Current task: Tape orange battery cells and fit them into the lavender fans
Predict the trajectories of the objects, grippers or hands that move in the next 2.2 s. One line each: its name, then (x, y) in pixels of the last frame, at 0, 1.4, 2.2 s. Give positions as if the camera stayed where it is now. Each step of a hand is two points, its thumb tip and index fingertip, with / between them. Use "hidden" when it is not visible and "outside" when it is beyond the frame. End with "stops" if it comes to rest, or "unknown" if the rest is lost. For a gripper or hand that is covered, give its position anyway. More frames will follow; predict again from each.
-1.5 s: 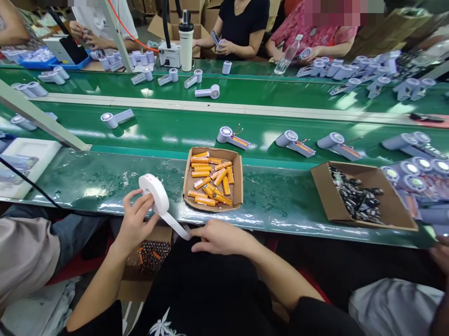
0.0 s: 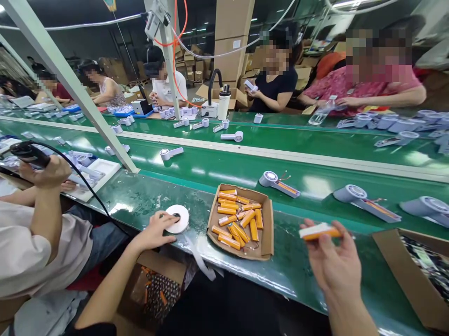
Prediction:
taped orange battery cell: (321, 232) (233, 173) (244, 176)
lavender handheld fan: (170, 153) (230, 171) (240, 175)
left hand: (176, 239)/(180, 223) (229, 168)/(227, 169) (233, 168)/(232, 159)
right hand: (325, 231)/(333, 226) (230, 176)/(230, 169) (245, 172)/(243, 169)

